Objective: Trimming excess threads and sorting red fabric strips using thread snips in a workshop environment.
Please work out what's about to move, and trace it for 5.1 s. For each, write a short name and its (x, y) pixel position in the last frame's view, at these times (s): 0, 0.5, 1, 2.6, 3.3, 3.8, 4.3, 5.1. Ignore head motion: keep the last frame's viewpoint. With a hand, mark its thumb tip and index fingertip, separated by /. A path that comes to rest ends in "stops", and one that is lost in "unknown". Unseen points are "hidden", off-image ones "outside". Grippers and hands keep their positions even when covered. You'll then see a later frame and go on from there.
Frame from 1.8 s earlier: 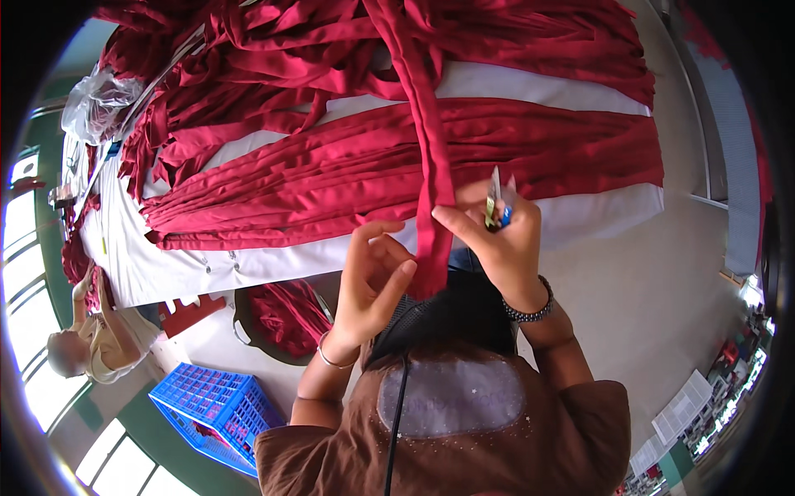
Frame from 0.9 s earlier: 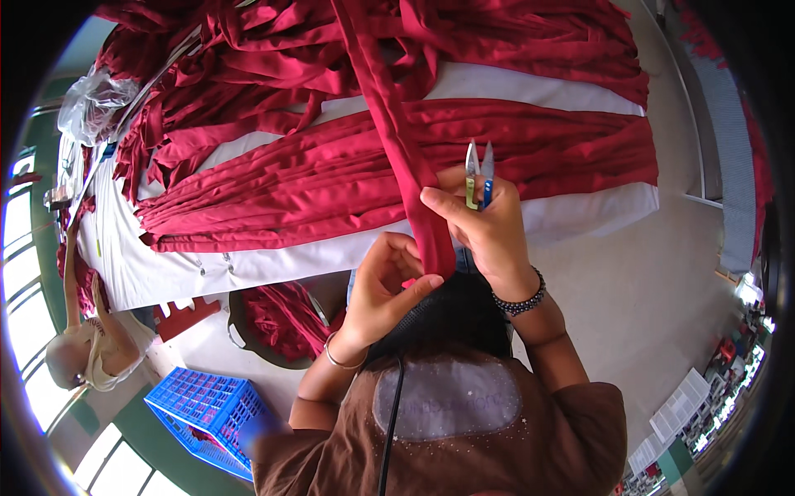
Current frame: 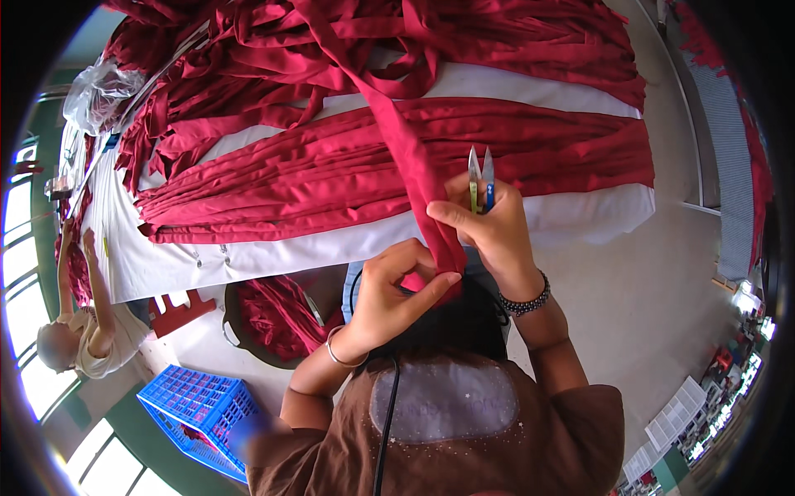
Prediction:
thread snips with green and blue handles: (481, 184) (494, 237) (484, 192) (476, 255) (459, 279) (478, 192) (476, 250) (498, 164)
long red fabric strip: (424, 192) (424, 196) (430, 197) (406, 192) (395, 204) (429, 199) (432, 207) (440, 192)
left hand: (449, 276)/(436, 274) (403, 209)/(419, 193) (459, 268)/(429, 269) outside (402, 219)/(399, 230) (422, 265)/(403, 269) (419, 237)/(420, 218) (417, 264)/(414, 267)
right hand: (433, 204)/(439, 202) (454, 235)/(447, 240) (433, 213)/(446, 200) (444, 266)/(442, 273) (434, 279)/(427, 272) (429, 215)/(441, 218) (438, 245)/(440, 246) (455, 174)/(448, 176)

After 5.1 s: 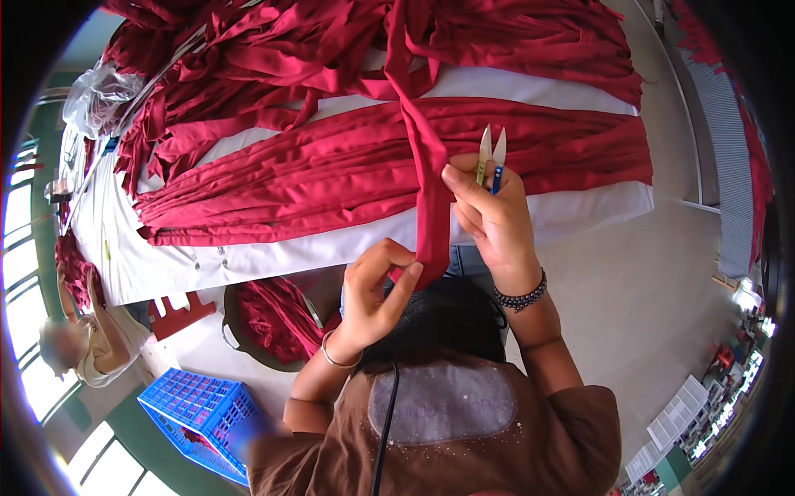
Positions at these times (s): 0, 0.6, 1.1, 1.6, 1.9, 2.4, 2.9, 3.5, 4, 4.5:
thread snips with green and blue handles: (491, 162) (484, 251) (494, 179) (498, 211) (488, 237) (475, 208) (483, 248) (498, 225) (498, 249) (492, 273)
long red fabric strip: (434, 192) (429, 200) (433, 185) (438, 188) (435, 197) (431, 210) (425, 218) (438, 227) (438, 246) (438, 231)
left hand: (412, 264)/(408, 268) (419, 210)/(414, 187) (419, 248)/(407, 225) (400, 238)/(400, 244) (402, 225)/(410, 220) (431, 251)/(424, 243) (419, 237)/(413, 200) (445, 260)/(430, 237) (429, 261)/(426, 249) (437, 253)/(439, 244)
right hand: (448, 174)/(441, 176) (451, 247)/(451, 245) (444, 185)/(445, 181) (450, 206)/(450, 203) (446, 228)/(445, 224) (444, 217)/(442, 216) (437, 246)/(440, 239) (441, 242)/(450, 225) (444, 249)/(452, 245) (457, 245)/(463, 233)

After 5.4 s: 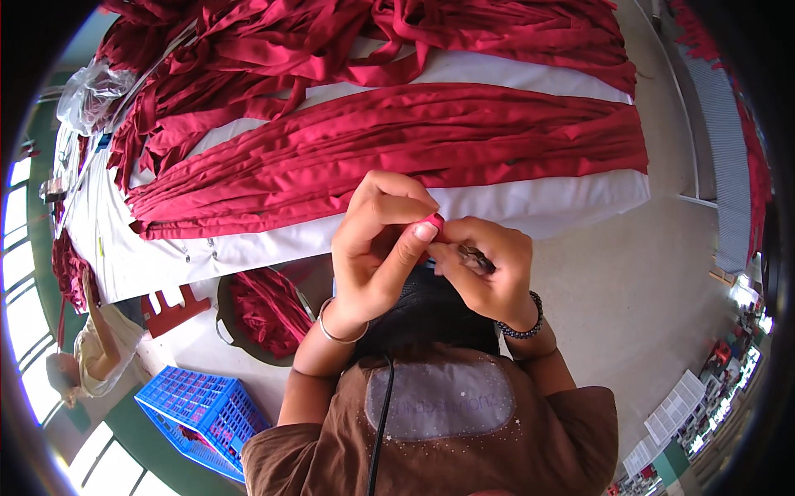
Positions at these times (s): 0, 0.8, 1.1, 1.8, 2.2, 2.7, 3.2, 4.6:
thread snips with green and blue handles: (475, 258) (452, 260) (451, 262) (460, 258) (468, 244) (455, 259) (481, 256) (454, 258)
long red fabric strip: (434, 224) (424, 252) (424, 254) (424, 261) (428, 250) (431, 249) (405, 250) (425, 254)
left hand: (433, 224)/(433, 219) (415, 251)/(429, 244) (415, 253)/(428, 246) (422, 249)/(434, 246) (424, 254)/(429, 247) (425, 241)/(433, 235) (426, 244)/(429, 237) (421, 252)/(432, 243)
right hand: (431, 251)/(439, 240) (464, 274)/(457, 256) (466, 275)/(456, 256) (460, 267)/(452, 258) (467, 255)/(467, 242) (462, 261)/(466, 255) (479, 256)/(476, 247) (476, 268)/(456, 242)

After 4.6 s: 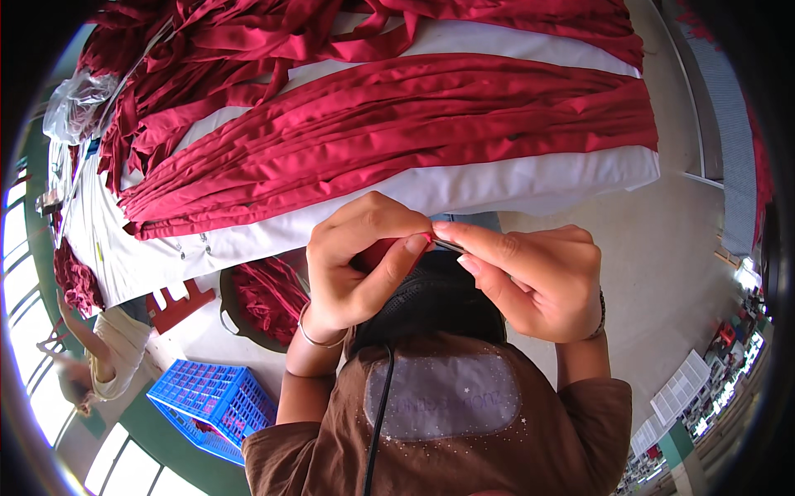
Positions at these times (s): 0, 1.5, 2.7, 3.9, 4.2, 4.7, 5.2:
thread snips with green and blue handles: (451, 247) (462, 244) (453, 248) (450, 254) (484, 263) (447, 338) (586, 267)
long red fabric strip: (420, 243) (439, 241) (428, 242) (430, 253) (427, 261) (398, 317) (442, 274)
left hand: (415, 240)/(426, 231) (428, 245)/(434, 238) (424, 238)/(433, 231) (430, 241)/(434, 238) (425, 252)/(437, 250) (397, 318)/(409, 317) (353, 227)/(427, 203)
right hand: (476, 256)/(453, 229) (476, 251)/(468, 225) (480, 260)/(462, 237) (464, 255)/(456, 236) (468, 253)/(464, 236) (381, 334)/(404, 304) (540, 255)/(525, 251)

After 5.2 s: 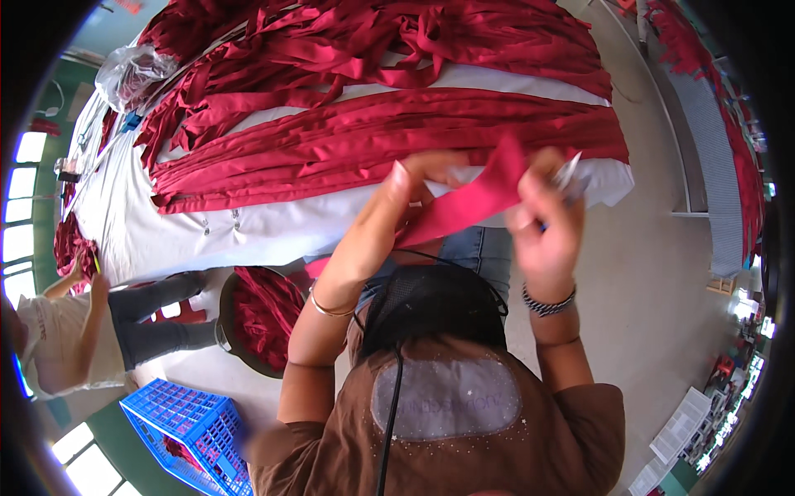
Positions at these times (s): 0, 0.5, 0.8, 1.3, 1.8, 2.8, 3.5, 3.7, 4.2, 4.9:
thread snips with green and blue handles: (565, 181) (714, 112) (641, 108) (610, 120) hidden hidden hidden hidden hidden (563, 129)
long red fabric strip: (466, 206) (512, 144) (459, 147) (441, 156) (437, 193) (404, 153) (421, 162) (438, 160) (382, 138) (304, 152)
left hand: (405, 164)/(451, 168) (324, 249)/(317, 247) (326, 205)/(325, 213) (294, 211)/(296, 219) (234, 253)/(233, 251) (198, 184)/(179, 220) (224, 191)/(223, 193) (233, 163)/(225, 174) (229, 211)/(227, 185) (174, 214)/(172, 203)
right hand: (533, 176)/(523, 180) (723, 95)/(718, 87) (612, 85)/(608, 75) (584, 112)/(591, 123) (697, 135)/(694, 129) (664, 127)/(665, 134) (690, 151)/(696, 159) (692, 152)/(700, 162) (621, 116)/(618, 111) (551, 119)/(542, 105)

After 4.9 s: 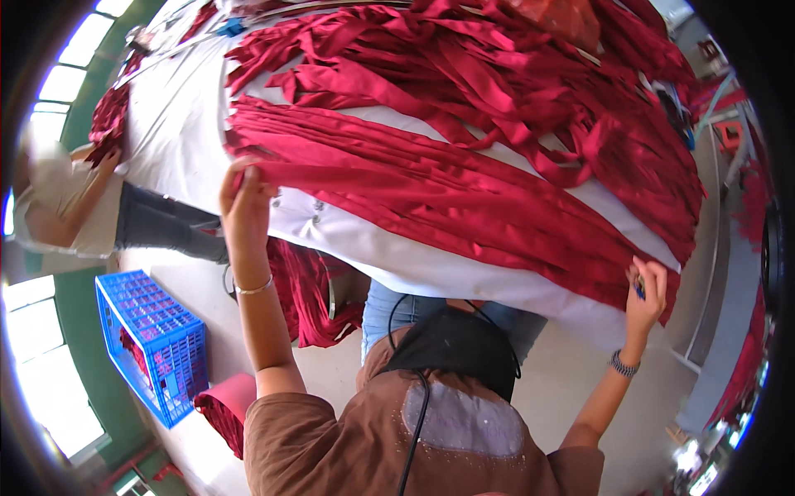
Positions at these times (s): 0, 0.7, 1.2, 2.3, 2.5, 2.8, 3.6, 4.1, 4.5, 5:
thread snips with green and blue handles: (640, 286) (710, 374) (661, 484) hidden hidden (618, 310) (310, 375) (366, 283) (529, 266) (539, 265)
long red fabric strip: (435, 196) (593, 291) (586, 461) (390, 216) (366, 247) (293, 321) (338, 366) (300, 344) hidden hidden
bundle of red fabric strips: (313, 304) (313, 304) (313, 304) (313, 304) (313, 304) (313, 304) (313, 304) (313, 304) (309, 279) (312, 277)
left hand: (251, 170)/(254, 157) (173, 175)/(176, 164) (506, 337)/(550, 302) (346, 278)/(377, 299) (253, 267)/(287, 274) (182, 361)/(193, 338) (348, 388)/(348, 362) (261, 321)/(271, 329) (279, 262)/(272, 264) (321, 283)/(292, 275)
right hand: (636, 270)/(638, 258) (717, 352)/(731, 343) (666, 457)/(674, 450) unknown

